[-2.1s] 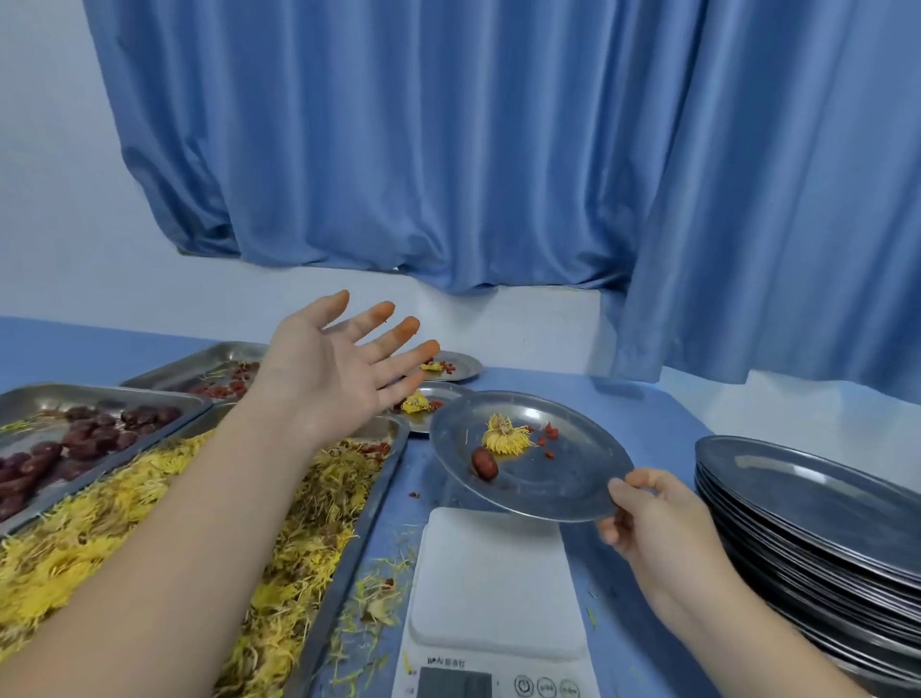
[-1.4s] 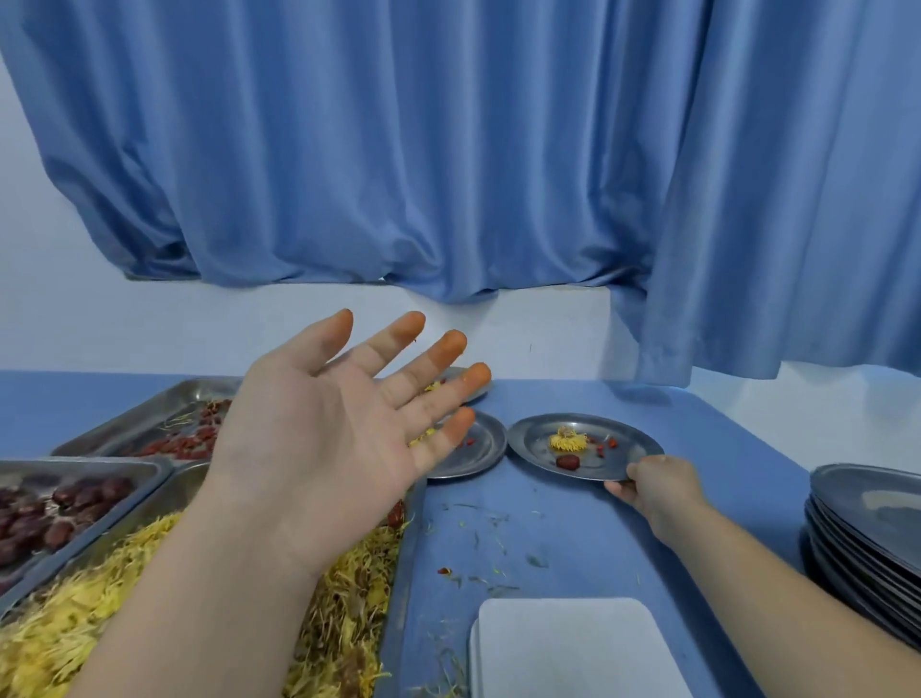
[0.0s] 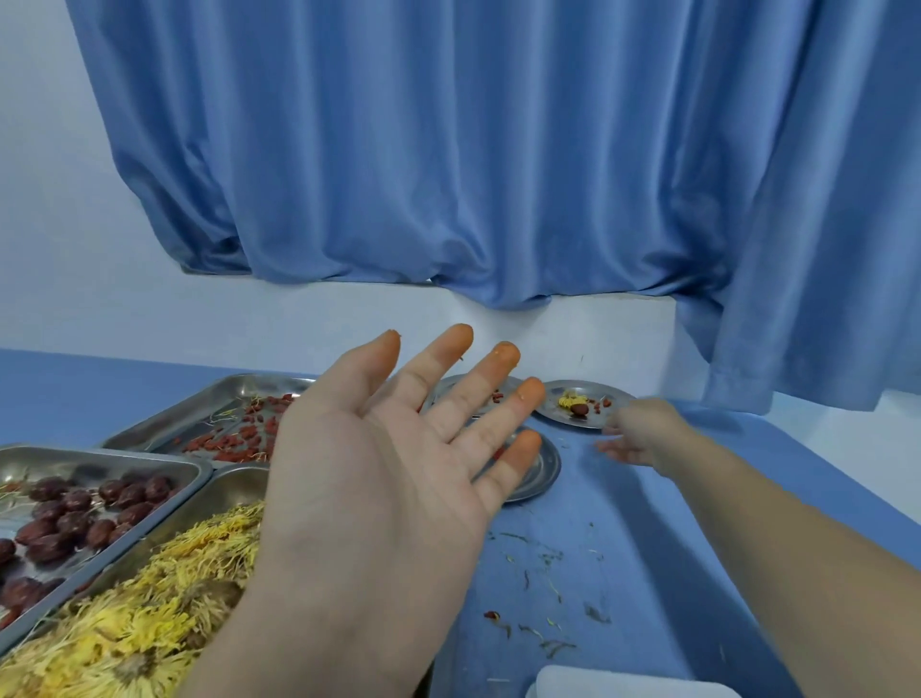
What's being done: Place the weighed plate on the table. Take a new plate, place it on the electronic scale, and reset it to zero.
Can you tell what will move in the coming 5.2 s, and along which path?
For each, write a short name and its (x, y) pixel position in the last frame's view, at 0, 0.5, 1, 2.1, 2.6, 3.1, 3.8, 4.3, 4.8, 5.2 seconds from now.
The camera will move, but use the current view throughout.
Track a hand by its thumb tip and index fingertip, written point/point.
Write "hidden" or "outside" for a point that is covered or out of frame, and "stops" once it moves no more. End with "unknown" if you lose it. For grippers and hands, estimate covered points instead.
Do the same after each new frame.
plain steel plate: outside outside outside outside (823, 630) outside outside stops
left hand: (413, 339)/(496, 330) (538, 327)/(627, 306) (907, 626)/outside (539, 683)/(618, 643) (411, 654)/(521, 640) (404, 635)/(503, 623) (447, 658)/(527, 664) (475, 675)/(545, 665) (486, 680)/(555, 675) outside
right hand: (617, 425)/(610, 422) (801, 458)/(762, 461) outside outside outside outside outside outside unknown

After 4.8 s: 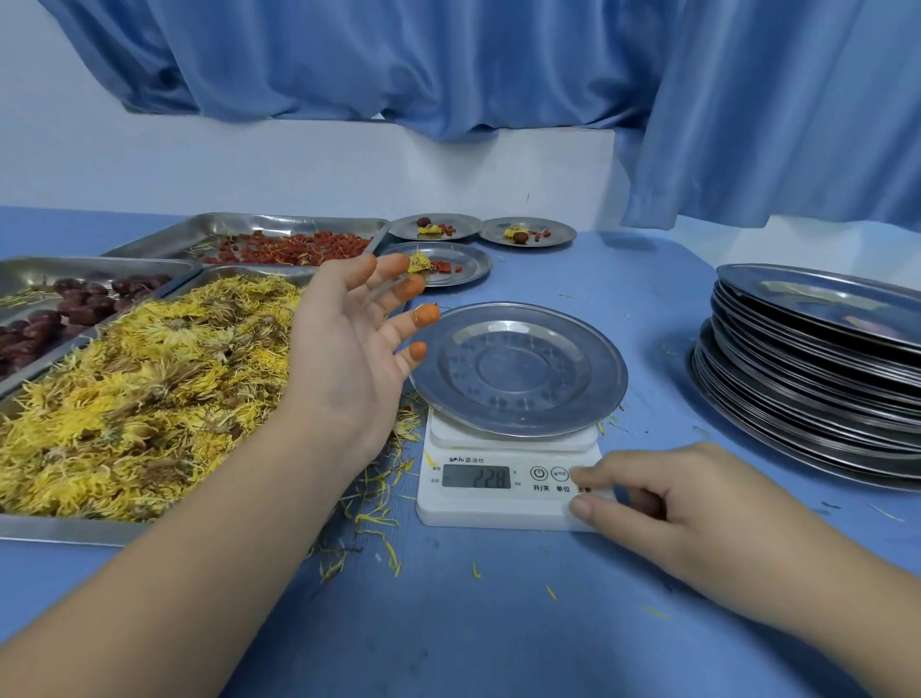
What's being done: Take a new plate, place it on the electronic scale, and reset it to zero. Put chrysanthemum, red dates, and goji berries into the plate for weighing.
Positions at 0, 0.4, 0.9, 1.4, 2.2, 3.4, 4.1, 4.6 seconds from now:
yellow chrysanthemum flower: hidden hidden hidden hidden (252, 248) (469, 352) stops
left hand: (375, 262)/(415, 263) (393, 268)/(430, 269) (489, 303)/(493, 273) (213, 288)/(196, 285) (258, 252)/(265, 244) (414, 251)/(429, 265) (35, 301)/(85, 294) (40, 341)/(87, 327)
right hand: (582, 514)/(566, 493) (584, 357)/(615, 388) (584, 367)/(620, 412) (568, 373)/(620, 420) (572, 367)/(636, 419) (549, 379)/(599, 429) (335, 395)/(352, 406) (335, 390)/(350, 405)

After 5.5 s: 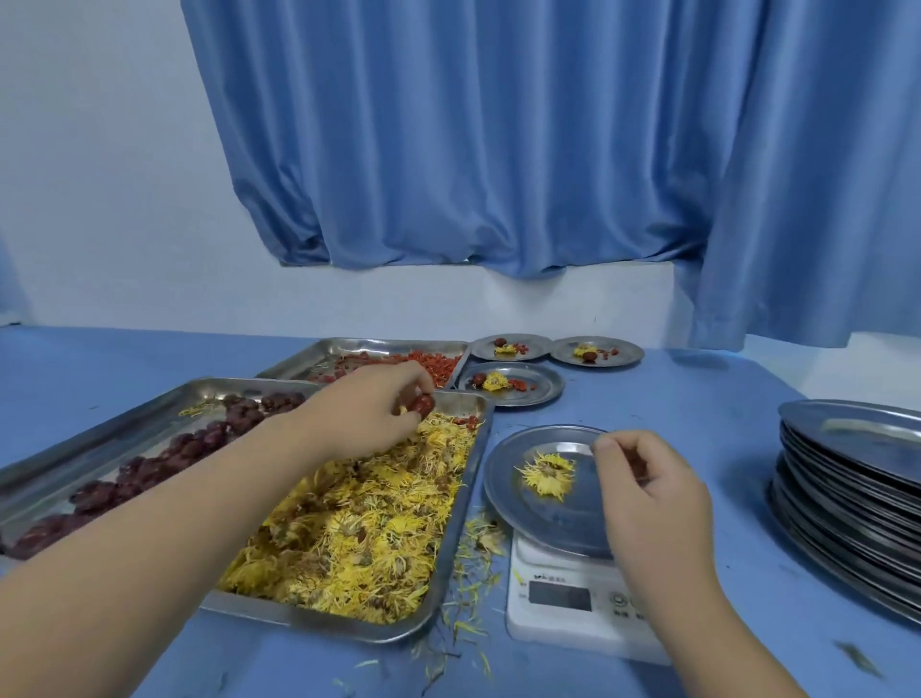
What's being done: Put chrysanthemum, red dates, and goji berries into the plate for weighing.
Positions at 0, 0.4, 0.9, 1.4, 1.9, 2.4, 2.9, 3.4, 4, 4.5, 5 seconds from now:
red date: (422, 406) (526, 465) (534, 489) stops
pinch of goji berries: hidden hidden hidden hidden hidden hidden hidden (421, 390) (450, 356) (572, 399) (602, 452)
left hand: (421, 415)/(437, 396) (535, 468)/(541, 450) (436, 369)/(443, 372) (409, 362)/(412, 363) (436, 382)/(453, 392) (421, 384)/(437, 386) (423, 386)/(420, 385) (424, 383)/(423, 383) (448, 356)/(454, 353) (569, 394)/(581, 386) (597, 431)/(633, 433)
right hand: (601, 442)/(593, 465) (623, 442)/(616, 469) (548, 389)/(549, 404) (576, 375)/(578, 384) (585, 377)/(586, 390) (587, 378)/(589, 392) (588, 379)/(593, 396) (588, 371)/(592, 390) (601, 355)/(602, 371) (623, 296)/(613, 310) (679, 449)/(681, 469)

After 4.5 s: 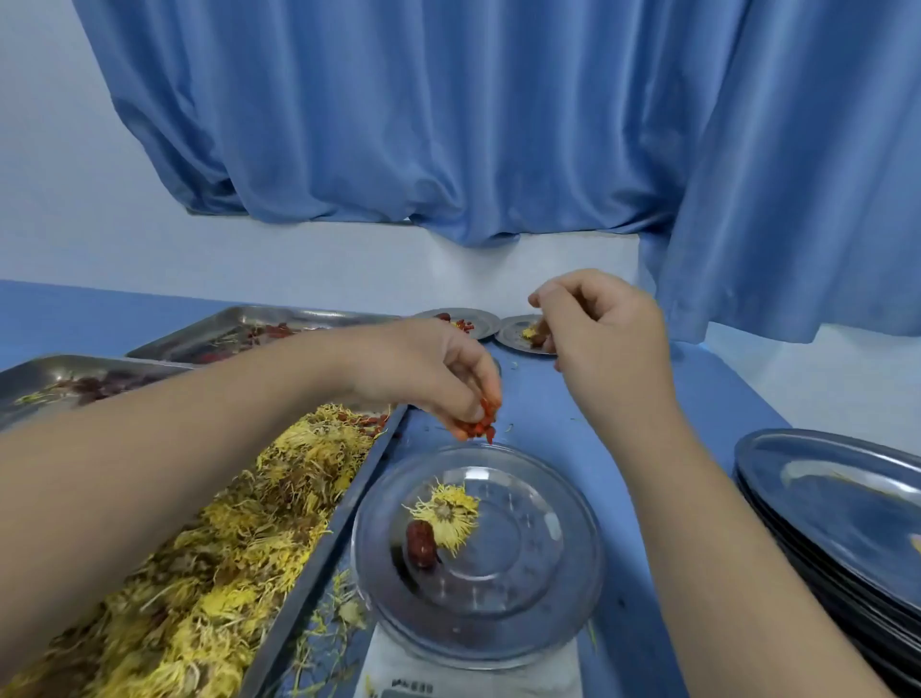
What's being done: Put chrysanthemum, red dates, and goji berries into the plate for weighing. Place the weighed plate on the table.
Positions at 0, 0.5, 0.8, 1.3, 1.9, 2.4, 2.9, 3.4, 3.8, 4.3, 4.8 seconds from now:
plain steel plate: (478, 551) (478, 551) (478, 551) (478, 551) (478, 551) (478, 551) (478, 551) (478, 551) (497, 529) (536, 457) (573, 416)
yellow chrysanthemum flower: (445, 515) (445, 515) (445, 515) (445, 515) (445, 515) (445, 515) (445, 515) (445, 515) (445, 515) (496, 438) (552, 407)
red date: (420, 543) (420, 543) (420, 543) (420, 543) (420, 543) (420, 543) (420, 543) (420, 543) (420, 543) (465, 451) (527, 409)
pinch of goji berries: (479, 422) (508, 497) (503, 547) (503, 547) (503, 547) (503, 547) (503, 547) (503, 547) (503, 547) (542, 471) (578, 431)
left hand: (474, 415)/(489, 407) (505, 469)/(545, 481) (501, 493)/(531, 491) (534, 516)/(532, 491) (483, 505)/(523, 482) (504, 497)/(518, 504) (441, 506)/(462, 512) (378, 480)/(389, 468) (386, 491)/(386, 472) (341, 457)/(368, 444) (262, 426)/(355, 424)
right hand: (548, 291)/(534, 309) (600, 511)/(598, 543) (615, 537)/(609, 564) (599, 546)/(593, 569) (605, 544)/(599, 570) (606, 543)/(600, 569) (600, 546)/(601, 577) (597, 544)/(621, 579) (594, 581)/(605, 585) (617, 512)/(641, 519) (625, 458)/(621, 440)

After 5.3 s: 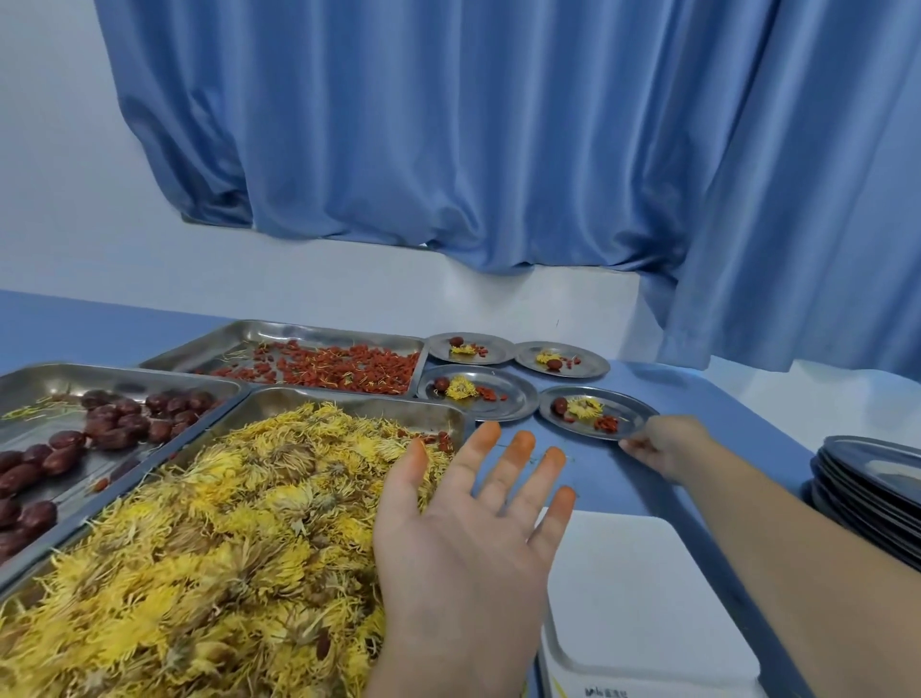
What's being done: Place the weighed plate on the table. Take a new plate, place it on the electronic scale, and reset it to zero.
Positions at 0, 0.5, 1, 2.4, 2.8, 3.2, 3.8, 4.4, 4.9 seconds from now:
steel plate with pink sticker: (881, 469) (881, 469) (881, 469) outside (743, 454) (635, 561) (642, 566) stops
left hand: (426, 425)/(519, 418) (462, 417)/(527, 407) (510, 438)/(564, 441) (542, 469)/(542, 435) (499, 449)/(528, 443) (472, 447)/(511, 447) (483, 447)/(525, 451) (512, 463)/(515, 443) (536, 468)/(546, 447)
right hand: (627, 439)/(632, 422) (601, 426)/(602, 419) (907, 462)/(901, 442) outside outside (784, 615)/(770, 660) outside outside outside

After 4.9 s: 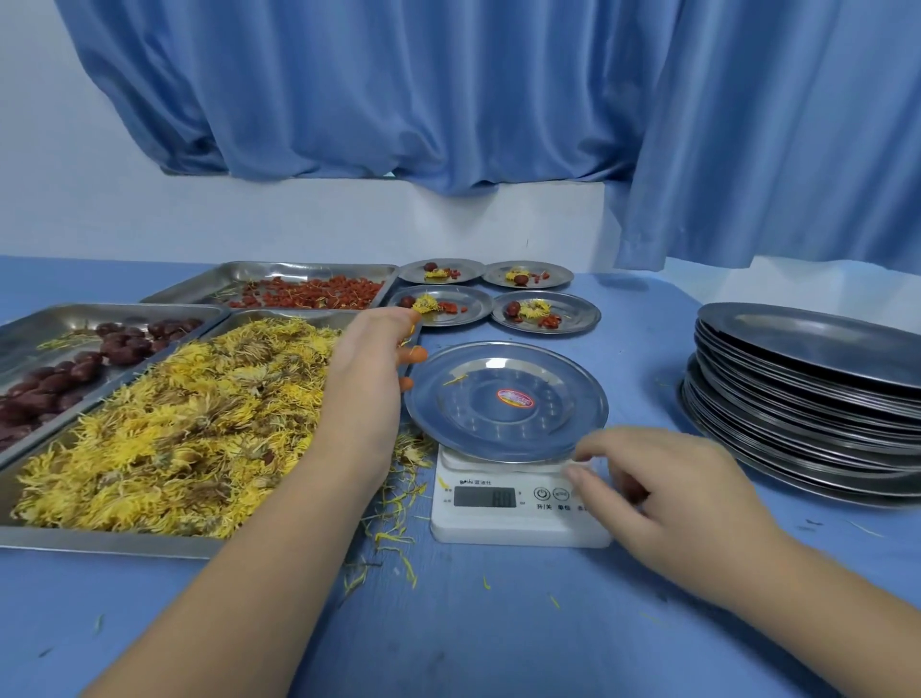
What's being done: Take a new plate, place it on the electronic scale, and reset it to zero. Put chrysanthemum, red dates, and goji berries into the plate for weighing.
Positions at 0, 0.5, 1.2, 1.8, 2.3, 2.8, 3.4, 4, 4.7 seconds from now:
yellow-brown chrysanthemum flower: hidden hidden hidden (272, 310) (478, 386) (484, 392) stops
left hand: (402, 319)/(420, 309) (451, 328)/(459, 320) (276, 361)/(280, 348) (305, 270)/(309, 291) (514, 348)/(502, 365) (448, 316)/(457, 331) (130, 312)/(116, 341) (61, 397)/(99, 390) (379, 351)/(393, 338)
right hand: (572, 467)/(575, 472) (522, 447)/(532, 436) (536, 428)/(540, 444) (544, 421)/(555, 449) (557, 419)/(566, 442) (544, 431)/(553, 457) (378, 465)/(397, 463) (390, 447)/(398, 450) (523, 365)/(514, 384)

